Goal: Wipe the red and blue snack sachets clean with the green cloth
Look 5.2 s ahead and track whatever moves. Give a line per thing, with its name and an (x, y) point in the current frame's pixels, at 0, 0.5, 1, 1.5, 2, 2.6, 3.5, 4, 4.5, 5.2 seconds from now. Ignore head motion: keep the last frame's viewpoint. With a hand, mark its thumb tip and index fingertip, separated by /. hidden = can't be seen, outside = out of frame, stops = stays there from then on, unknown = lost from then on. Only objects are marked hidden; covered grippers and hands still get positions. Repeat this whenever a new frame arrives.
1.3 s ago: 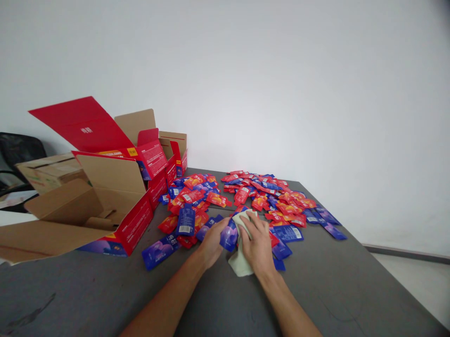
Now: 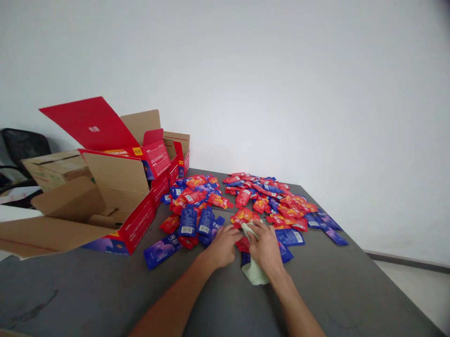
pale green cloth: (253, 263) (251, 264) (236, 265) (239, 256) (229, 254) (243, 257) (232, 260) (245, 265) (246, 265) (253, 257)
red snack sachet: (243, 244) (235, 233) (228, 228) (229, 240) (229, 227) (225, 229) (228, 225) (213, 218) (218, 222) (217, 223)
left hand: (284, 251)/(297, 244) (277, 226)/(282, 226) (272, 216)/(280, 217) (278, 222)/(287, 228) (275, 224)/(282, 227) (274, 220)/(274, 215) (276, 218)/(284, 217) (266, 224)/(270, 210) (270, 235)/(271, 224) (295, 224)/(299, 218)
right hand: (301, 235)/(295, 229) (298, 236)/(292, 229) (284, 240)/(279, 231) (288, 241)/(279, 230) (276, 254)/(263, 247) (293, 235)/(288, 225) (276, 254)/(264, 248) (294, 240)/(288, 234) (294, 241)/(288, 235) (307, 234)/(302, 227)

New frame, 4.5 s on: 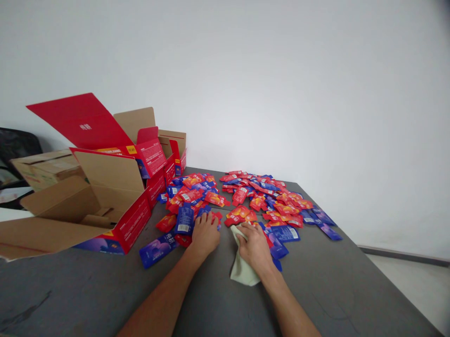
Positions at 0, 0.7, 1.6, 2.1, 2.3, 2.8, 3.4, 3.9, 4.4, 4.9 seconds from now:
pale green cloth: (242, 262) (249, 254) (240, 249) (229, 254) (238, 252) (235, 261) (241, 251) (232, 256) (239, 253) (239, 260)
red snack sachet: (234, 219) (240, 214) (228, 236) (225, 226) (226, 237) (221, 225) (226, 221) (223, 217) (228, 239) (219, 215)
left hand: (267, 232)/(267, 221) (292, 221)/(295, 215) (281, 233)/(284, 220) (272, 222)/(276, 214) (276, 226)/(283, 219) (266, 241)/(272, 207) (274, 229)/(276, 222) (270, 218)/(274, 213) (273, 218)/(287, 223) (269, 226)/(266, 207)
right hand: (290, 238)/(284, 232) (303, 231)/(298, 224) (292, 230)/(287, 220) (278, 243)/(266, 235) (290, 233)/(282, 223) (282, 239)/(274, 230) (295, 228)/(292, 219) (277, 241)/(270, 232) (288, 233)/(281, 224) (283, 240)/(276, 233)

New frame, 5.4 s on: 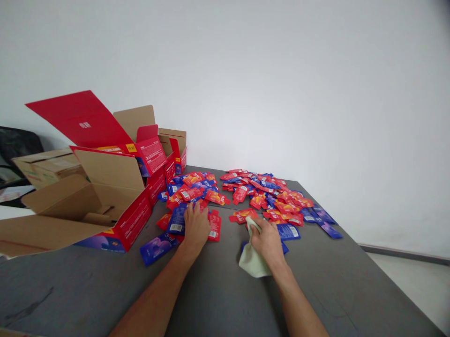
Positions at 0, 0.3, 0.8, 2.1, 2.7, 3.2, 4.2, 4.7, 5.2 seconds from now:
pale green cloth: (252, 255) (253, 255) (253, 259) (239, 249) (235, 252) (233, 254) (237, 253) (241, 252) (235, 258)
blue snack sachet: (245, 247) (245, 247) (241, 251) (228, 233) (223, 226) (222, 235) (221, 221) (229, 239) (226, 221)
left hand: (254, 221)/(256, 212) (284, 240)/(289, 233) (292, 260)/(292, 249) (276, 218)/(283, 219) (272, 218)/(279, 218) (275, 223)/(279, 224) (268, 214)/(268, 214) (275, 217)/(290, 221) (274, 226)/(278, 214)
right hand: (303, 229)/(300, 222) (307, 231)/(303, 224) (305, 233)/(300, 227) (288, 231)/(280, 221) (289, 230)/(284, 219) (286, 232)/(280, 221) (287, 232)/(282, 221) (289, 230)/(282, 220) (276, 248)/(266, 246)

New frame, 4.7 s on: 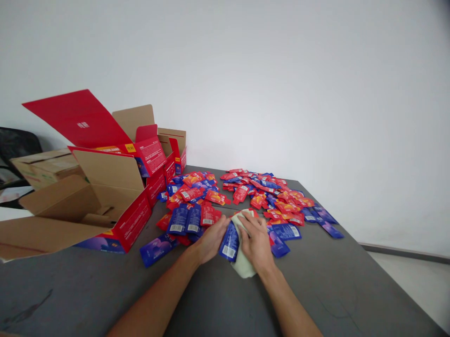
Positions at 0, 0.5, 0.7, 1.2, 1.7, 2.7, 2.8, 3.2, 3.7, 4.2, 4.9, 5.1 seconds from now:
pale green cloth: (242, 253) (236, 259) (245, 265) (249, 262) (248, 278) (241, 251) (239, 255) (241, 245) (241, 247) (228, 253) stops
blue snack sachet: (230, 241) (227, 222) (218, 214) (211, 218) stops
red snack sachet: (265, 236) (265, 236) (265, 236) (258, 227) (238, 232) (227, 221) (226, 219) (222, 221) (231, 237) (227, 220) (226, 228) (226, 227)
left hand: (276, 218)/(291, 221) (275, 226)/(279, 214) (263, 226)/(263, 206) (274, 236)/(284, 232) (279, 244)/(288, 242) (277, 224)/(270, 210) (275, 221)/(272, 212) (270, 218)/(270, 209) (278, 220)/(289, 220) (273, 218)/(279, 215) (277, 223)/(278, 217) (272, 215)/(280, 213)
right hand: (291, 231)/(284, 221) (278, 249)/(268, 247) (288, 241)/(280, 234) (301, 237)/(298, 234) (292, 247)/(289, 251) (290, 228)/(284, 227) (289, 228)/(282, 227) (291, 228)/(287, 218) (292, 229)/(287, 218) (277, 247)/(263, 245) (283, 235)/(279, 224) (282, 238)/(274, 227)

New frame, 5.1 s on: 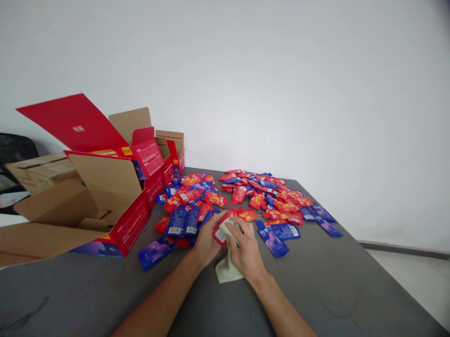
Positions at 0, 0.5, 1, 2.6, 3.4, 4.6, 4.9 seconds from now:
pale green cloth: (228, 256) (241, 248) (228, 261) (251, 253) (227, 258) (241, 252) (241, 254)
red snack sachet: (224, 229) (230, 234) (222, 222) (198, 218) stops
red snack sachet: (245, 215) (245, 215) (245, 215) hidden (222, 218) (227, 224) (229, 223)
left hand: (271, 216)/(279, 214) (278, 225)/(284, 217) (269, 225)/(273, 212) unknown
right hand: (280, 239)/(272, 228) (297, 228)/(291, 217) (277, 246)/(263, 241) (308, 231)/(302, 225) (278, 245)/(264, 237) (299, 226)/(294, 217) (299, 226)/(294, 218)

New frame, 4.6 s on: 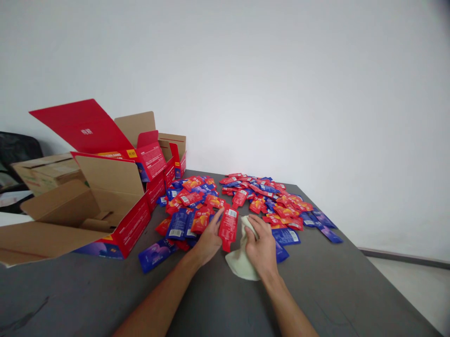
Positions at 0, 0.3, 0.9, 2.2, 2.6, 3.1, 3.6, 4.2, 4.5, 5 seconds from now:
pale green cloth: (241, 256) (241, 257) (240, 255) (234, 262) (233, 265) (237, 265) (274, 272) (276, 274) (257, 266) (239, 252)
red snack sachet: (228, 227) (231, 226) (225, 228) (222, 249) (210, 212) (206, 220) stops
blue snack sachet: (280, 252) (280, 252) (280, 252) (280, 252) (280, 252) (280, 252) (268, 241) (259, 238) (239, 243) (228, 238)
left hand: (276, 249)/(273, 210) (278, 241)/(281, 219) (272, 224)/(271, 229) (277, 232)/(283, 237) (263, 222)/(264, 208) (266, 232)/(271, 224) (316, 248)/(318, 243) (315, 260)/(313, 246) (289, 240)/(291, 228) (279, 224)/(286, 222)
right hand: (299, 230)/(294, 221) (299, 230)/(294, 222) (298, 230)/(294, 221) (287, 238)/(279, 230) (285, 241)/(277, 234) (291, 242)/(282, 234) (328, 244)/(320, 237) (332, 249)/(323, 241) (313, 238)/(306, 230) (287, 229)/(282, 217)

